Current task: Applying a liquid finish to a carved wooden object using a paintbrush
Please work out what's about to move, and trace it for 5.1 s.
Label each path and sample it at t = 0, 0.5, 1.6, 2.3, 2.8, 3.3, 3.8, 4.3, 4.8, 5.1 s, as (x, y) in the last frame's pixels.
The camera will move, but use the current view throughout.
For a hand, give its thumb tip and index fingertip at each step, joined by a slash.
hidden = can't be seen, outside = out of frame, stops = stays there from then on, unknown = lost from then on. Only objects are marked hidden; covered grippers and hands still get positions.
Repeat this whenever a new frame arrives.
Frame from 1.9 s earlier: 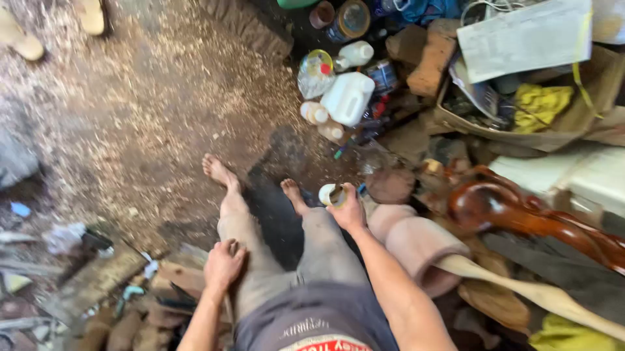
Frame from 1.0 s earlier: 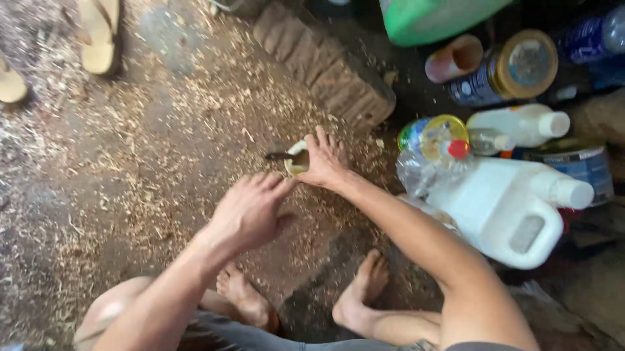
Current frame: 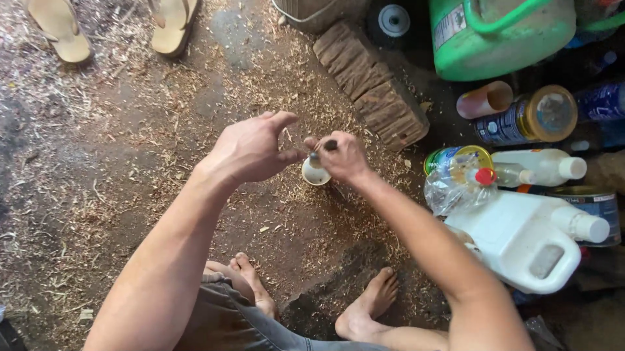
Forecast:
black-handled paintbrush: (323, 150) (392, 71) (369, 95) stops
blue labelled tin can: (520, 120) (520, 120) (520, 120) (561, 103) (385, 153) (374, 175) (388, 185) (384, 180) (329, 131) (266, 128)
yellow can lid: (552, 113) (552, 113) (552, 113) (598, 95) (403, 150) (384, 174) (440, 150) (411, 146) (401, 146) (401, 146)
left hand: (304, 155)/(296, 121) (310, 163)/(301, 130) (322, 159)/(317, 125) (315, 162)/(307, 126) (362, 219)/(357, 162) (348, 182)/(385, 160) (383, 206)/(360, 170) (367, 190)/(366, 163) (297, 122)/(320, 92) (244, 131)/(253, 102)
right hand: (315, 140)/(323, 158) (384, 106)/(383, 93) (526, 89)/(534, 94) (554, 101)/outside (396, 184)/(423, 114) (373, 205)/(380, 148) (441, 161)/(431, 126) (440, 129)/(427, 132) (405, 98)/(403, 92) (306, 155)/(304, 153)

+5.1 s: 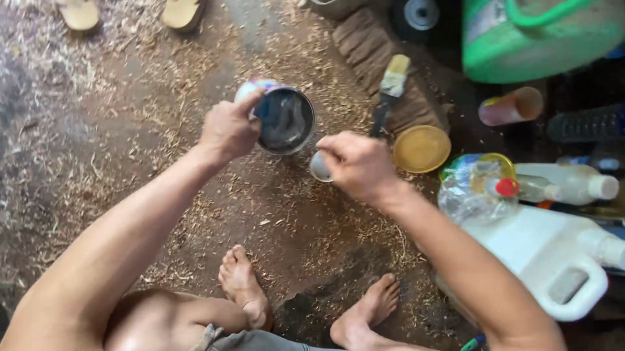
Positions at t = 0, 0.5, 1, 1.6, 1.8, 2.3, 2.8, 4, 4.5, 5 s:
blue labelled tin can: (278, 118) (258, 133) (259, 134) (260, 128) (266, 130) (260, 120) (265, 122) (273, 111) stops
left hand: (254, 119)/(267, 88) (236, 152)/(231, 116) (250, 157)/(232, 126) (265, 157)/(240, 123) (278, 157)/(256, 122) (258, 139)/(247, 100) (262, 139)/(257, 100) (293, 110)/(291, 81) (302, 106)/(307, 82) (296, 104)/(305, 85)
right hand: (321, 150)/(319, 147) (272, 169)/(276, 169) (276, 162)/(281, 162) (277, 160)/(276, 160) (296, 158)/(289, 156) (324, 134)/(317, 132) (313, 140)/(319, 136) (308, 110)/(313, 113) (314, 112)/(309, 122) (314, 118)/(310, 129)

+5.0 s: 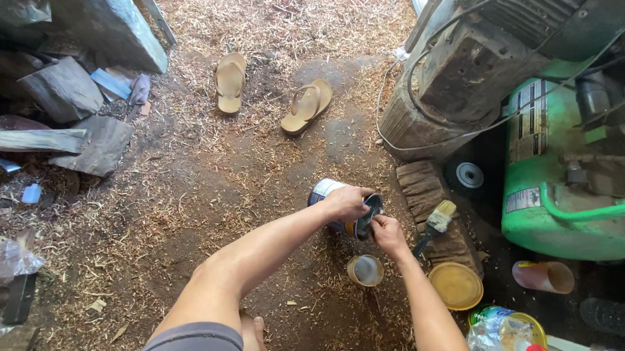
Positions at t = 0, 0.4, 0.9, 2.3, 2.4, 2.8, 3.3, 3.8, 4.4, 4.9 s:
blue labelled tin can: (344, 207) (344, 208) (344, 208) (345, 199) (345, 199) (339, 196) (335, 196) (347, 199) (354, 207) (362, 195)
white plastic spoon: hidden hidden hidden (369, 209) (368, 210) (366, 208) (375, 217) (388, 265) (381, 231) (399, 208)
left hand: (364, 207)/(372, 195) (366, 209)/(374, 198) (367, 210)/(375, 198) (346, 188)/(358, 174) (345, 188)/(356, 174) (333, 185)/(347, 173) (326, 189)/(343, 174) (338, 191)/(348, 176) (341, 198)/(362, 181) (366, 172)/(379, 171)
right hand: (371, 222)/(364, 229) (370, 220)/(363, 225) (370, 225)/(363, 232) (387, 217)/(382, 222) (387, 217)/(382, 222) (389, 218)/(385, 221) (401, 228)/(399, 232) (411, 282)/(405, 283) (396, 257)/(396, 251) (413, 222)/(407, 229)

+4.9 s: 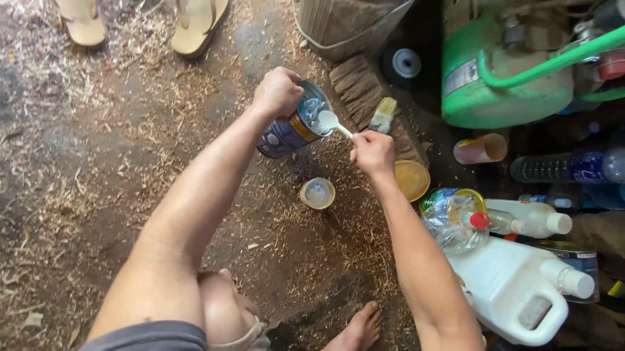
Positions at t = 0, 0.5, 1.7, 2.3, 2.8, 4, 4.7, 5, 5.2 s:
blue labelled tin can: (294, 122) (292, 120) (291, 141) (272, 130) (270, 132) (273, 136) (263, 129) (284, 118) (452, 128)
yellow can lid: (410, 180) (410, 180) (410, 180) (410, 180) (397, 177) (271, 126) (272, 121) (302, 115) (512, 132)
white plastic spoon: (337, 126) (358, 145) (307, 144) hidden hidden hidden hidden hidden hidden
left hand: (291, 92)/(306, 87) (292, 95)/(306, 88) (268, 127)/(290, 107) (252, 123)/(262, 104) (244, 116)/(244, 113) (284, 165)/(272, 103) (268, 157)/(276, 98) (274, 155)/(307, 91) (421, 163)/(515, 107)
right hand: (355, 137)/(350, 146) (381, 156)/(376, 164) (315, 163)/(316, 164) (370, 142)/(376, 143) (393, 173)/(431, 151) (303, 139)/(308, 137) (283, 131)/(289, 130) (384, 180)/(382, 151) (532, 297)/(531, 272)

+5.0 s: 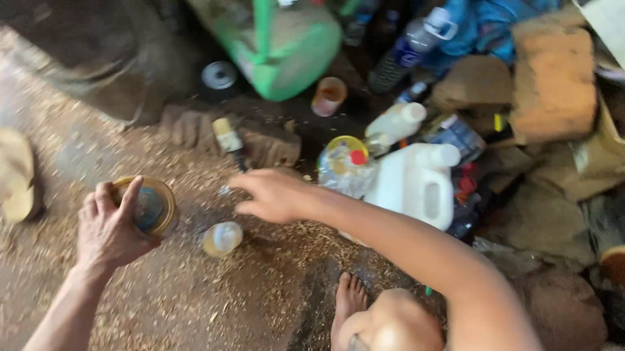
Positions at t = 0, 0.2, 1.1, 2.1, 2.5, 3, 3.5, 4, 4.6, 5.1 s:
blue labelled tin can: (144, 210) (246, 136) (355, 62) hidden hidden (344, 88) stops
yellow can lid: (144, 205) (276, 117) (372, 40) hidden hidden (354, 71) stops
clear water bottle with blue label: (408, 51) (408, 51) (408, 51) (275, 153) (210, 300) (169, 275) (189, 263) (202, 271) (203, 275) (195, 304)
white bottle cap: (438, 18) (438, 18) (438, 18) (322, 42) (124, 334) outside (179, 252) (198, 267) (234, 275) (231, 319)
left hand: (161, 245)/(139, 178) (239, 183)/(259, 94) (361, 103)/(357, 58) (269, 254)/(236, 136) outside/(202, 285) (159, 348)/(141, 281) (188, 323)/(166, 261) (198, 327)/(182, 271) (191, 328)/(186, 270) (191, 345)/(189, 296)
right hand: (238, 209)/(228, 181) (416, 203)/(406, 182) (448, 27)/(436, 44) unknown

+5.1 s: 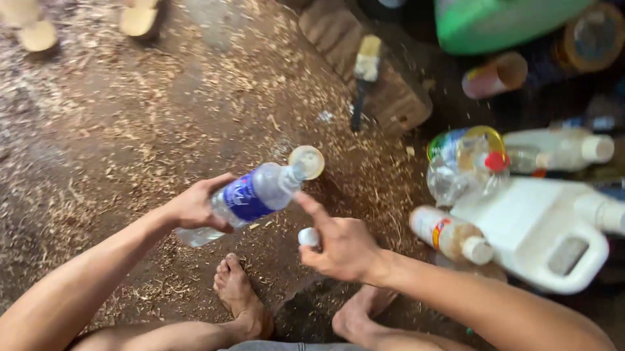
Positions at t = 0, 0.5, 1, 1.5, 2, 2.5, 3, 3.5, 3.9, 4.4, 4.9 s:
clear water bottle with blue label: (244, 201) (236, 203) (234, 202) (231, 203) (230, 204) (232, 202) (231, 201) (231, 202) (234, 198) (247, 184) (258, 186)
white bottle cap: (309, 238) (305, 231) (303, 226) (300, 227) (299, 227) (298, 225) (297, 224) (298, 225) (300, 223) (346, 149) (324, 170)
left hand: (229, 234)/(244, 190) (227, 234)/(233, 196) (228, 232)/(231, 197) (223, 232)/(226, 196) (224, 234)/(226, 198) (225, 230)/(225, 194) (225, 229)/(226, 192) (224, 231)/(225, 194) (228, 228)/(230, 187) (231, 220)/(234, 169) (236, 224)/(252, 170)
right hand: (307, 251)/(297, 195) (301, 241)/(294, 192) (300, 235)/(294, 189) (298, 236)/(291, 190) (298, 237)/(291, 192) (295, 236)/(289, 191) (294, 235)/(289, 190) (295, 235)/(289, 191) (297, 234)/(291, 188) (342, 164)/(341, 141) (330, 180)/(326, 176)

